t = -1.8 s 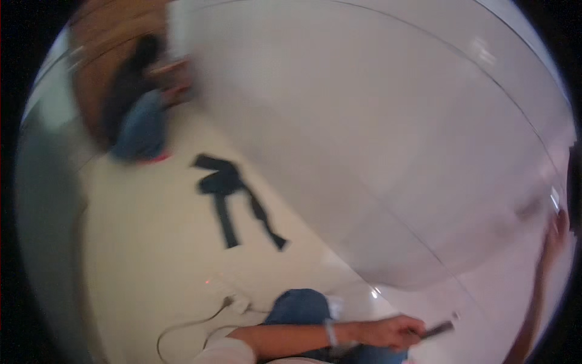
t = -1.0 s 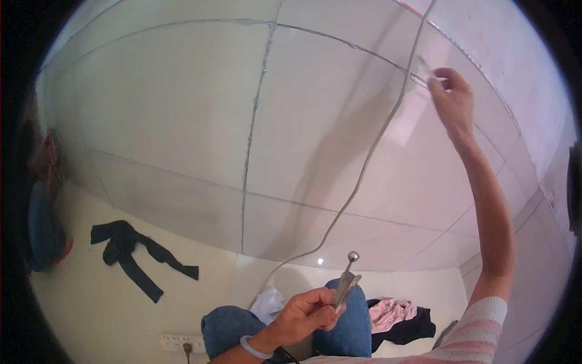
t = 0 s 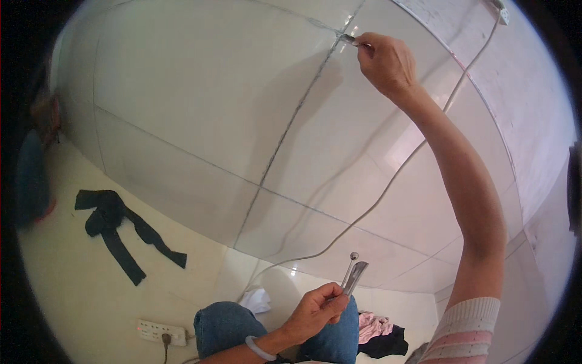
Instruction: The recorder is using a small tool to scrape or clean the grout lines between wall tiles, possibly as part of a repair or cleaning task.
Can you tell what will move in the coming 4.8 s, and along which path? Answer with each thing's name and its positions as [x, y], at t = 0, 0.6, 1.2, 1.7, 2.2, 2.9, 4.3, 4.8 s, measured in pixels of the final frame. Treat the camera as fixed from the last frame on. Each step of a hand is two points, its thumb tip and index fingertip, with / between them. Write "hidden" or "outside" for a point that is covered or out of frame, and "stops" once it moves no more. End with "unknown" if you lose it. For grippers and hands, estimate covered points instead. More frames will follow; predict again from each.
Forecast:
small metal grout scraper: [355, 42] [366, 46] [397, 66] [422, 92] [435, 107] [434, 98] [377, 52] [397, 65]
right hand: [367, 47]/[361, 44] [376, 51]/[373, 50] [409, 73]/[404, 73] [431, 98]/[427, 95] [442, 115]/[439, 111] [442, 106]/[439, 101] [389, 58]/[383, 50] [406, 71]/[400, 64]

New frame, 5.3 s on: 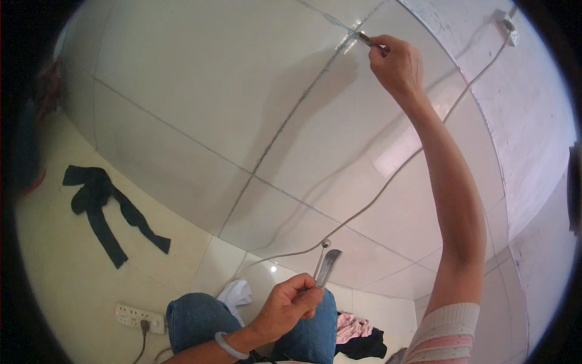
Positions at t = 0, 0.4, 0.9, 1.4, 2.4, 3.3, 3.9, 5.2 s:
small metal grout scraper: [371, 43] [396, 71] [466, 120] [418, 94] [431, 114] [474, 179] [416, 138] [458, 23]
bunch of metal grout tools, flat and ball-tipped: [326, 269] [321, 269] [318, 268] [316, 268] [313, 268] [315, 268] [324, 268] [339, 254]
left hand: [321, 293]/[319, 297] [315, 292]/[316, 296] [310, 289]/[307, 292] [307, 287]/[304, 290] [307, 288]/[302, 291] [310, 285]/[305, 288] [320, 289]/[318, 293] [338, 279]/[335, 282]
right hand: [380, 50]/[375, 43] [405, 78]/[399, 71] [466, 127]/[467, 120] [425, 103]/[423, 95] [437, 121]/[435, 114] [476, 184]/[478, 177] [420, 151]/[411, 146] [452, 21]/[453, 18]

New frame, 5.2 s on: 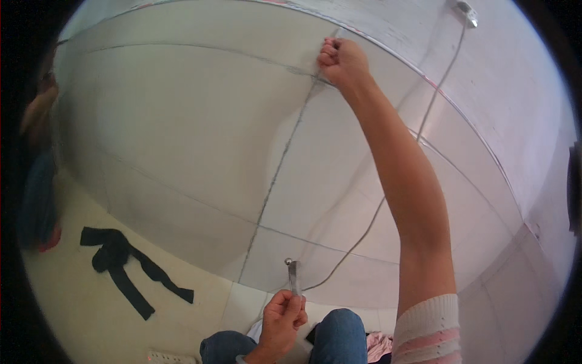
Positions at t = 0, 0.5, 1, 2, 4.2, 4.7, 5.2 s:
small metal grout scraper: [336, 40] [305, 31] [307, 36] [310, 47] [307, 52] [303, 65] [299, 75]
bunch of metal grout tools, flat and ball-tipped: [295, 278] [294, 307] [270, 286] [293, 278] [294, 284] stops
left hand: [298, 298]/[297, 302] [311, 323]/[305, 325] [295, 305]/[294, 309] [296, 296]/[298, 302] [299, 303]/[299, 309] stops
right hand: [331, 42]/[328, 40] [314, 47]/[316, 48] [305, 63]/[306, 63] [302, 53]/[302, 50] [305, 59]/[302, 55] [295, 72]/[298, 68] [291, 89]/[295, 81]

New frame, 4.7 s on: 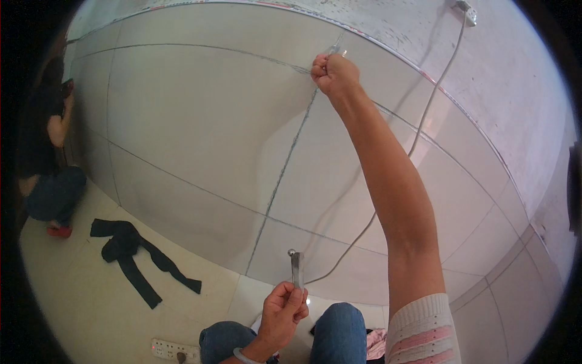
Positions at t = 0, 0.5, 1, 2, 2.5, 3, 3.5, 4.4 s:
small metal grout scraper: [331, 54] [326, 64] [319, 74] [330, 54] [322, 64] [314, 82] [314, 91] [314, 96]
bunch of metal grout tools, flat and ball-tipped: [297, 270] [294, 270] [291, 271] [289, 269] [288, 271] stops
right hand: [322, 60]/[326, 56] [317, 77]/[321, 69] [312, 85]/[314, 78] [323, 63]/[323, 59] [314, 69]/[319, 68] [308, 89]/[315, 88] [307, 99]/[307, 96] [306, 103]/[307, 101]

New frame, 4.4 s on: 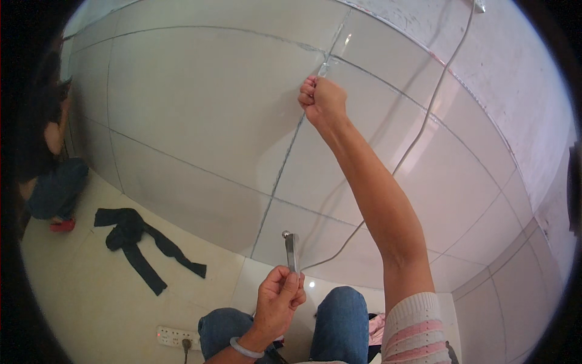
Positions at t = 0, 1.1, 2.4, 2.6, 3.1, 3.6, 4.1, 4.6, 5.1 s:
small metal grout scraper: [321, 74] [295, 139] [276, 189] [287, 182] [284, 185] [282, 184] [283, 184] [276, 202] [268, 225]
bunch of metal grout tools, flat and ball-tipped: [292, 254] [240, 236] [244, 199] [261, 190] [275, 181] [276, 186] [277, 191] stops
left hand: [294, 274]/[295, 279] [248, 258]/[251, 263] [251, 220]/[257, 224] [269, 216]/[276, 221] [282, 201]/[286, 204] unknown
right hand: [314, 81]/[314, 79] [291, 144]/[290, 145] [275, 191]/[271, 196] [287, 186]/[281, 191] [283, 190]/[277, 195] [282, 189]/[275, 194] [281, 190]/[274, 194] [276, 207]/[270, 211] [267, 229]/[262, 233]

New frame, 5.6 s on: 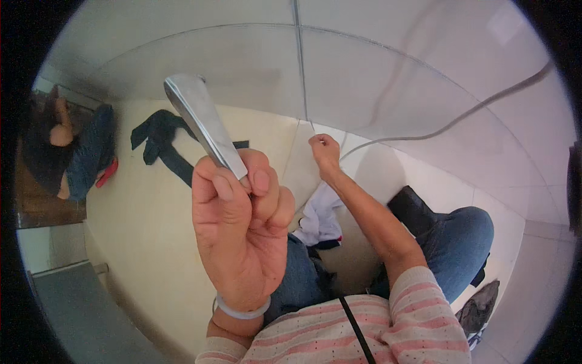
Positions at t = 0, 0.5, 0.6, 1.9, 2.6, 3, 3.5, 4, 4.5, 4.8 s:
small metal grout scraper: [315, 132] [310, 135] [309, 135] [303, 126] [302, 118] [301, 109] [297, 95] [299, 79] [299, 49] [332, 89]
bunch of metal grout tools, flat and ball-tipped: [206, 126] [185, 147] [187, 148] [205, 126] [195, 144] [175, 174] [159, 206] [150, 223] [130, 232] [120, 245]
left hand: [220, 175]/[240, 161] [193, 190]/[211, 183] [194, 189]/[211, 182] [212, 167]/[225, 156] [206, 191]/[219, 188] [195, 221]/[210, 218] [190, 248]/[203, 246] [179, 256]/[195, 261] [165, 262]/[178, 267] [150, 271]/[160, 267]
right hand: [313, 139]/[311, 141] [309, 142]/[310, 139] [308, 140]/[308, 137] [302, 130]/[303, 128] [298, 125]/[303, 120] [296, 118]/[302, 111] [296, 106]/[300, 100] [296, 90]/[295, 84] [300, 68]/[301, 61] [335, 98]/[334, 95]

